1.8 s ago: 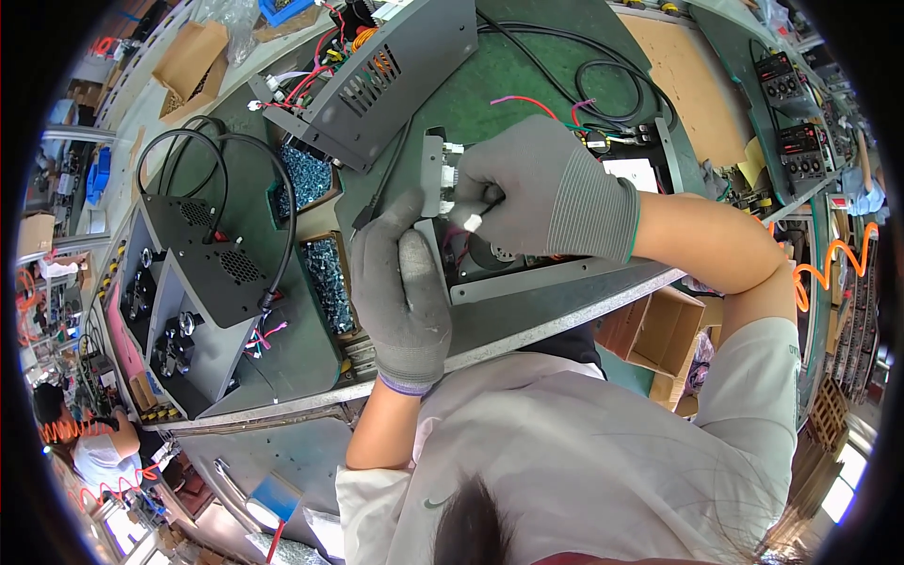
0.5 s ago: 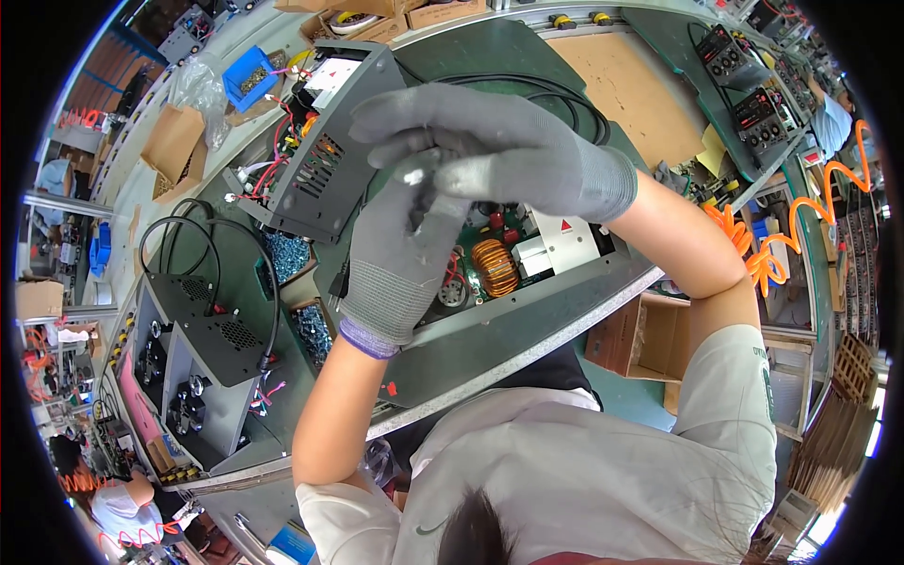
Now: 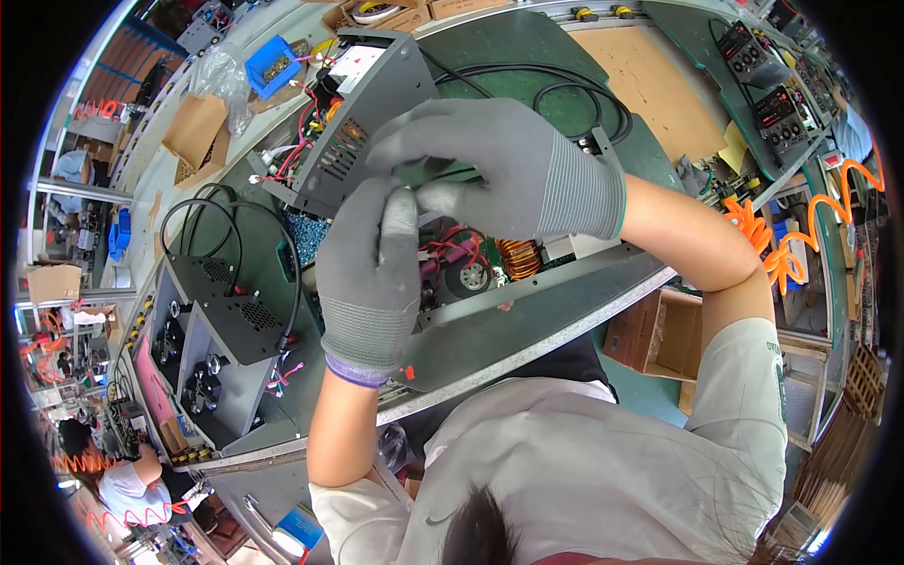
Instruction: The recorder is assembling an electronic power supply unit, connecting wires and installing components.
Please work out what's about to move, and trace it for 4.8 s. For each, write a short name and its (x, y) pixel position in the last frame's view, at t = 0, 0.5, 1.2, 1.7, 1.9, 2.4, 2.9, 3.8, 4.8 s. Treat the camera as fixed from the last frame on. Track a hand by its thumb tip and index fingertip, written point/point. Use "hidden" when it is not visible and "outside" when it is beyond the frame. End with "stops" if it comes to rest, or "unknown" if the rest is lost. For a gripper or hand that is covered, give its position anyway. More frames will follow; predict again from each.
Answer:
gray open power supply chassis: (346, 120) (346, 120) (346, 120) (346, 120) (346, 120) (346, 120) (359, 124) (405, 133) (400, 122)
gray front panel with white ribbon cable: (414, 195) (392, 221) (396, 221) (398, 218) (395, 217) (397, 218) (394, 230) stops
left hand: (397, 197)/(405, 188) (362, 195)/(348, 181) (380, 211)/(379, 195) (387, 210)/(386, 193) (387, 208)/(383, 192) (400, 205)/(393, 198) (302, 160)/(285, 153) (304, 183)/(270, 143) (325, 138)/(308, 128)
right hand: (437, 181)/(387, 161) (428, 179)/(433, 167) (440, 194)/(440, 184) (448, 196)/(440, 182) (438, 195)/(430, 180) (438, 190)/(386, 171) (410, 96)/(401, 72) (345, 139)/(331, 111) (333, 109)/(341, 97)

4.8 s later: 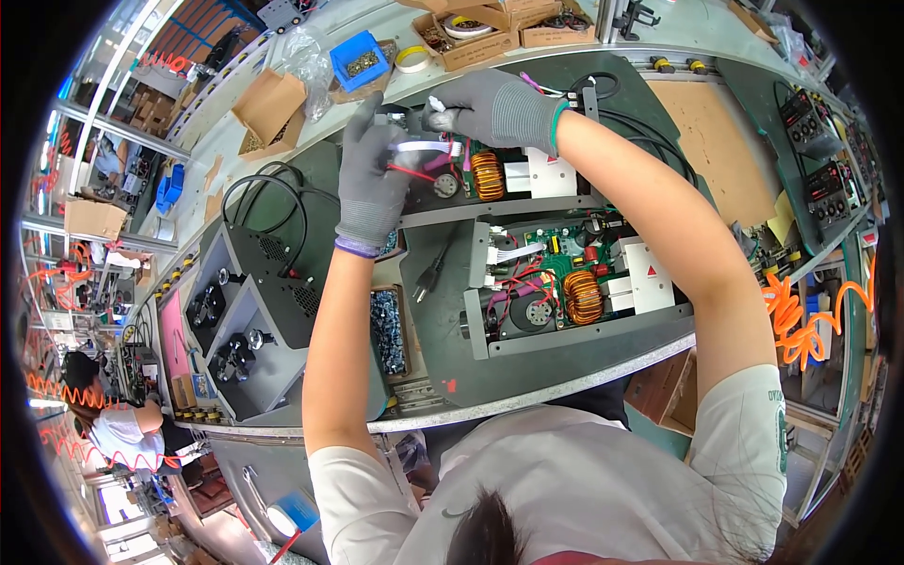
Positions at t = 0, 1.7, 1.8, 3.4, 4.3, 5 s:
gray front panel with white ribbon cable: (395, 130) (388, 138) (390, 138) (419, 127) (393, 142) (394, 140)
left hand: (419, 147)/(404, 133) (399, 187)/(376, 130) (399, 187)/(376, 129) (418, 178)/(389, 128) (404, 183)/(374, 141) (407, 181)/(378, 138)
right hand: (432, 120)/(439, 109) (453, 170)/(445, 154) (452, 169)/(444, 155) (461, 149)/(463, 132) (428, 163)/(434, 144) (436, 163)/(438, 150)

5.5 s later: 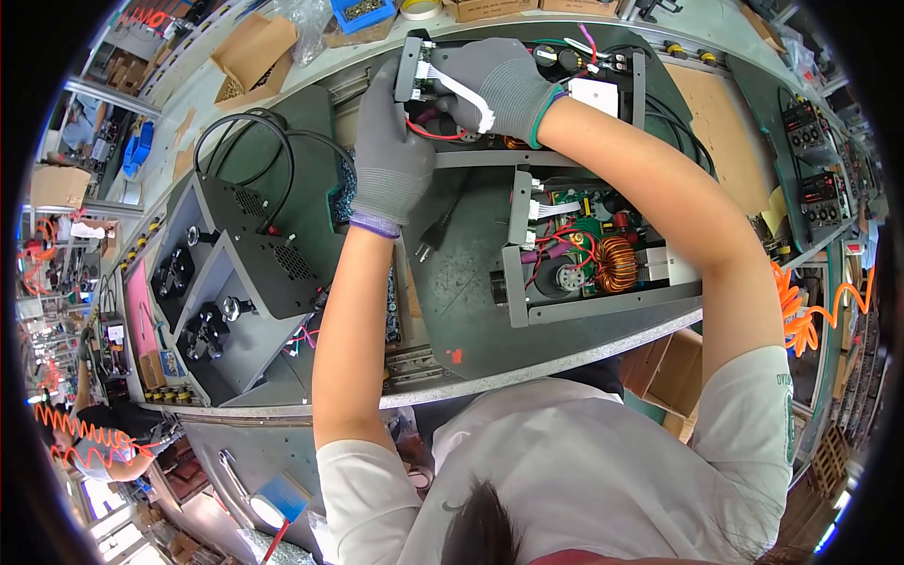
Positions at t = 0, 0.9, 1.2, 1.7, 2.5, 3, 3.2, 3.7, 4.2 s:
gray front panel with white ribbon cable: (414, 69) (443, 61) (442, 63) (431, 69) (419, 63) (411, 67) (417, 71) stops
left hand: (416, 120)/(401, 64) (446, 113)/(420, 61) (442, 118)/(413, 62) (452, 117)/(401, 68) (449, 108)/(432, 88) (428, 116)/(384, 86) (437, 123)/(387, 82) (434, 124)/(388, 80) (435, 131)/(399, 75)
right hand: (457, 101)/(461, 85) (463, 96)/(464, 80) (457, 95)/(466, 85) (452, 141)/(456, 122) (462, 96)/(444, 87) (473, 105)/(472, 89) (466, 104)/(466, 85) (466, 111)/(462, 86) (454, 97)/(461, 90)

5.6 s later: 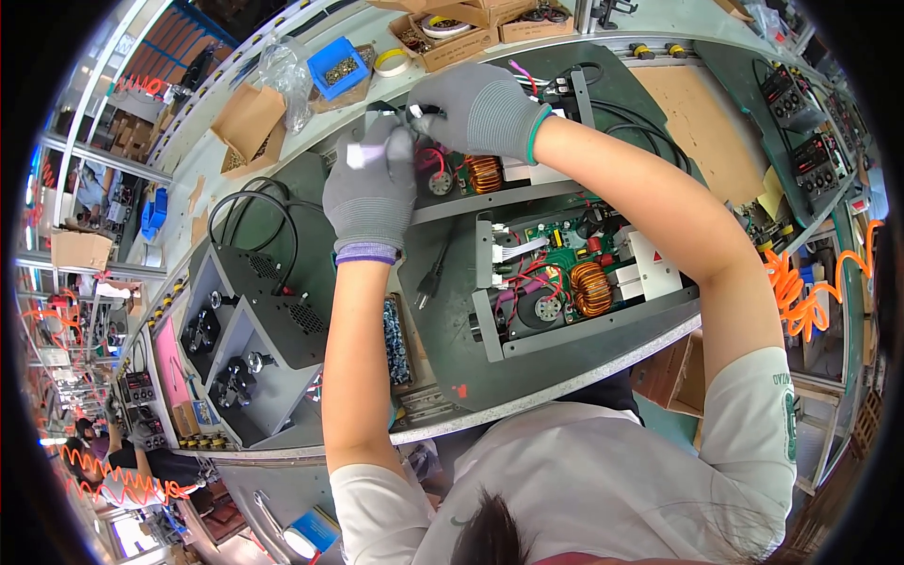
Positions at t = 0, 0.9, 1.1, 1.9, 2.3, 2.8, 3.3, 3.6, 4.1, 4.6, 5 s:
gray front panel with white ribbon cable: (381, 124) (380, 133) (377, 138) (376, 140) (381, 145) (381, 147) (380, 142) stops
left hand: (406, 148)/(390, 128) (395, 148)/(361, 117) (392, 159)/(352, 128) (394, 162)/(359, 134) (383, 182)/(359, 130) (380, 180)/(361, 129) stops
right hand: (422, 122)/(425, 113) (415, 136)/(423, 122) (413, 119)/(416, 110) (409, 117)/(413, 110) (413, 117)/(409, 105) (391, 115)/(363, 111) (411, 106)/(416, 94) (465, 163)/(464, 154) (433, 109)/(417, 120) (445, 109)/(433, 111) (444, 113)/(435, 110)

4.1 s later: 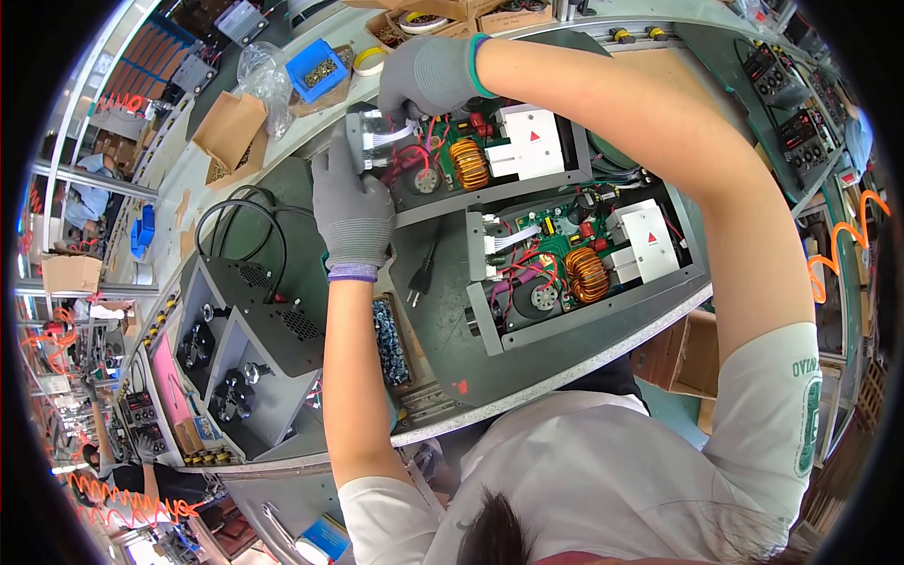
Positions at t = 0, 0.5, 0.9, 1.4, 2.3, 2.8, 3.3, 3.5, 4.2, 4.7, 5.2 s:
gray open power supply chassis: (475, 150) (475, 150) (475, 150) (475, 150) (475, 150) (475, 150) (475, 150) (475, 150) (458, 122) (437, 126) (450, 126)
gray front panel with white ribbon cable: (356, 141) (354, 142) (356, 141) (357, 143) (361, 144) (361, 145) (359, 144) (360, 142) (367, 120) (351, 130) (351, 130)
left hand: (359, 181)/(338, 130) (362, 177)/(338, 135) (361, 178)/(339, 129) (363, 178)/(343, 132) (364, 183)/(342, 128) (364, 183)/(342, 133) (366, 181)/(341, 132) (369, 180)/(344, 131) (384, 134)/(361, 110) (381, 287)/(369, 270) (389, 336)/(380, 318)
right hand: (414, 104)/(398, 117) (426, 104)/(414, 107) (425, 108)/(415, 106) (408, 120)/(423, 104) (427, 119)/(435, 100) (396, 170)/(397, 161) (376, 165)/(390, 164) (376, 171)/(390, 168) (528, 164)/(515, 135) (545, 137)/(520, 94) (557, 135)/(532, 100)

